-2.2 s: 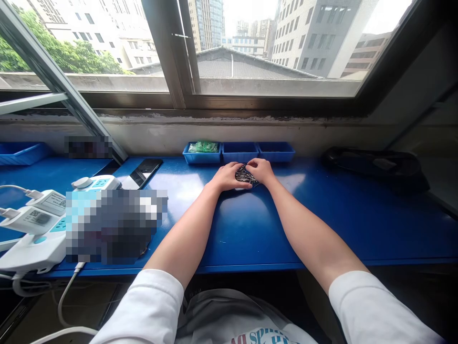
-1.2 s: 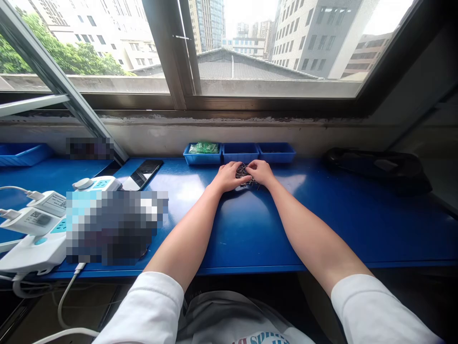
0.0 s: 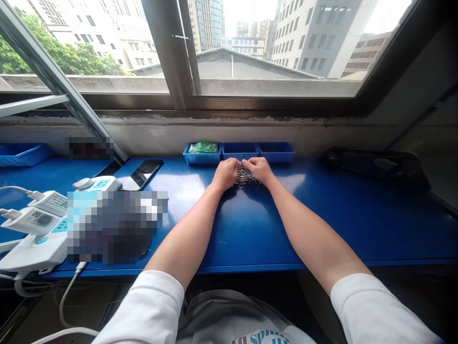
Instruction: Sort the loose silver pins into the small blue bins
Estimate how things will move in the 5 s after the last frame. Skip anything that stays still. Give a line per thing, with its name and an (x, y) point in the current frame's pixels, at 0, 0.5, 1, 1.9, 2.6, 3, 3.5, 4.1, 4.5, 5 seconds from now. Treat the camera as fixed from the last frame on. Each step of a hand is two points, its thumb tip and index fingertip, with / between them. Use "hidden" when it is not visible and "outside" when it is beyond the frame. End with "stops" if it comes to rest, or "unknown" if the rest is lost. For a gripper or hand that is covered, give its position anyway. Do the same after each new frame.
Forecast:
silver pin: (241, 163) (244, 162) (267, 143) hidden hidden hidden hidden hidden hidden hidden
silver pin: hidden hidden hidden hidden hidden (242, 165) (242, 164) (258, 147) (259, 149) hidden
left hand: (238, 163)/(240, 168) (239, 162)/(238, 171) (230, 162)/(232, 164) (231, 163)/(234, 163) (235, 165)/(238, 164) (241, 167)/(243, 166) (238, 164)/(239, 166) (235, 165)/(234, 161) (232, 167)/(236, 165) (235, 169)/(238, 169)
right hand: (242, 160)/(246, 171) (245, 157)/(245, 165) (260, 153)/(266, 146) (244, 173)/(244, 172) (245, 171)/(244, 171) (243, 164)/(244, 168) (245, 164)/(245, 163) (261, 158)/(260, 150) (259, 160)/(259, 150) (243, 174)/(242, 175)

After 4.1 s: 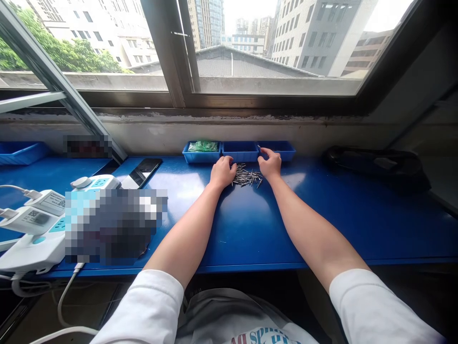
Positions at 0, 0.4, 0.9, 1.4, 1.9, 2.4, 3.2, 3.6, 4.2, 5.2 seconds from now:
silver pin: hidden hidden hidden hidden hidden hidden (242, 164) (245, 154) (260, 147) hidden
left hand: (235, 164)/(234, 160) (232, 166)/(236, 164) (235, 168)/(238, 168) (237, 169)/(239, 168) (234, 169)/(238, 167) (237, 170)/(240, 169) (238, 166)/(240, 167) (235, 162)/(235, 159) (231, 165)/(232, 164) (247, 174)/(238, 164)
right hand: (261, 157)/(260, 149) (259, 159)/(259, 149) (243, 173)/(242, 174) (242, 173)/(244, 174) (242, 170)/(241, 166) (243, 171)/(243, 172) (244, 164)/(244, 167) (251, 157)/(249, 156) (256, 158)/(259, 147) (252, 167)/(254, 168)

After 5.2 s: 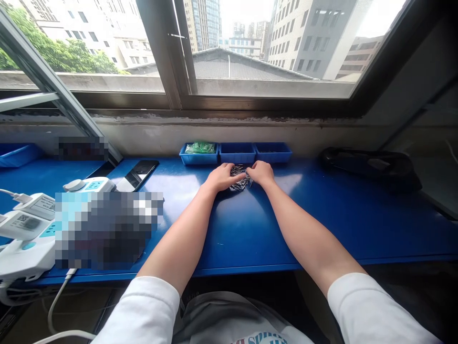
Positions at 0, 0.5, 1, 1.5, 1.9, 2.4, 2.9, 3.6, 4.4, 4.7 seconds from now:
silver pin: hidden hidden hidden (240, 165) (240, 165) (242, 161) (260, 145) hidden hidden hidden
left hand: (245, 175)/(236, 166) (248, 187)/(239, 168) (251, 186)/(243, 168) (239, 168)/(241, 169) (236, 165)/(238, 167) (235, 163)/(237, 163) (229, 164)/(230, 162) (245, 174)/(243, 172) (254, 185)/(251, 186) (248, 174)/(247, 174)
right hand: (250, 169)/(251, 169) (246, 167)/(247, 171) (247, 166)/(248, 170) (241, 164)/(241, 167) (242, 165)/(240, 167) (245, 161)/(243, 161) (254, 161)/(261, 147) (259, 156)/(256, 165) (258, 154)/(258, 166) (255, 154)/(254, 163)

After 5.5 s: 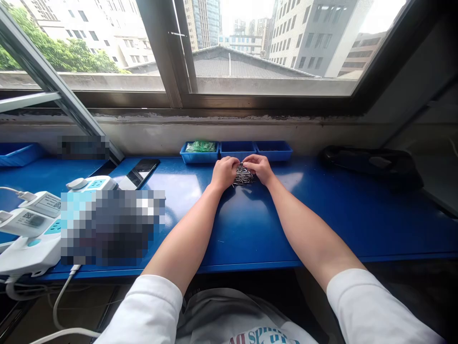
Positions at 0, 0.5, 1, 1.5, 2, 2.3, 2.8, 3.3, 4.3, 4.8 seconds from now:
silver pin: (241, 162) (257, 145) hidden hidden hidden hidden hidden hidden hidden hidden
left hand: (237, 164)/(240, 165) (229, 164)/(231, 163) (232, 169)/(233, 167) (234, 169)/(235, 168) (232, 169)/(236, 168) (230, 169)/(234, 169) (231, 170)/(233, 172) (232, 169)/(234, 171) (237, 162)/(238, 167) (235, 159)/(234, 168)
right hand: (243, 164)/(243, 163) (255, 158)/(256, 147) (253, 163)/(259, 148) (242, 170)/(241, 168) (241, 170)/(242, 171) (241, 170)/(242, 169) (242, 171)/(241, 167) (242, 169)/(239, 166) (241, 163)/(242, 169) (245, 163)/(241, 162)

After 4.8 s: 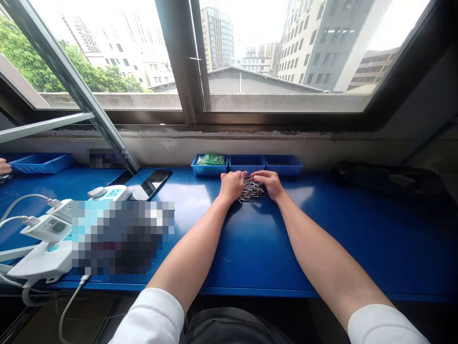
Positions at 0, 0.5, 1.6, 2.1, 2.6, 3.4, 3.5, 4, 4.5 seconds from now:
silver pin: (250, 176) (267, 159) hidden hidden hidden hidden hidden hidden hidden
silver pin: hidden hidden hidden hidden hidden (245, 176) (246, 175) (248, 175) (261, 157)
left hand: (245, 172)/(243, 181) (231, 170)/(232, 174) (244, 183)/(244, 182) (244, 182)/(243, 183) (247, 180)/(248, 180) (244, 173)/(244, 179) (244, 173)/(244, 181) (239, 172)/(239, 178) (235, 177)/(236, 179)
right hand: (255, 177)/(251, 175) (270, 170)/(270, 161) (248, 183)/(246, 177) (248, 183)/(247, 182) (252, 178)/(250, 179) (248, 179)/(246, 178) (248, 177)/(247, 178) (254, 177)/(251, 176) (252, 177)/(257, 159)

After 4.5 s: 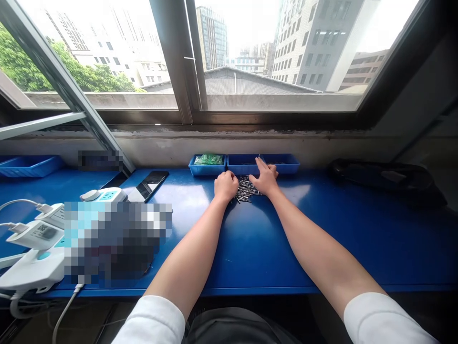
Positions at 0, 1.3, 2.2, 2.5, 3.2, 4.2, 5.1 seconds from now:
silver pin: hidden hidden (247, 177) (250, 175) (246, 178) (269, 158) hidden
left hand: (234, 177)/(235, 179) (242, 182)/(241, 184) (243, 177)/(246, 181) (244, 177)/(247, 177) (241, 177)/(245, 180) (232, 178)/(233, 175) (242, 177)/(240, 180)
right hand: (250, 176)/(255, 159) (250, 181)/(250, 184) (249, 174)/(252, 181) (252, 172)/(254, 182) (250, 177)/(249, 179) (269, 170)/(268, 162) (252, 178)/(252, 175)

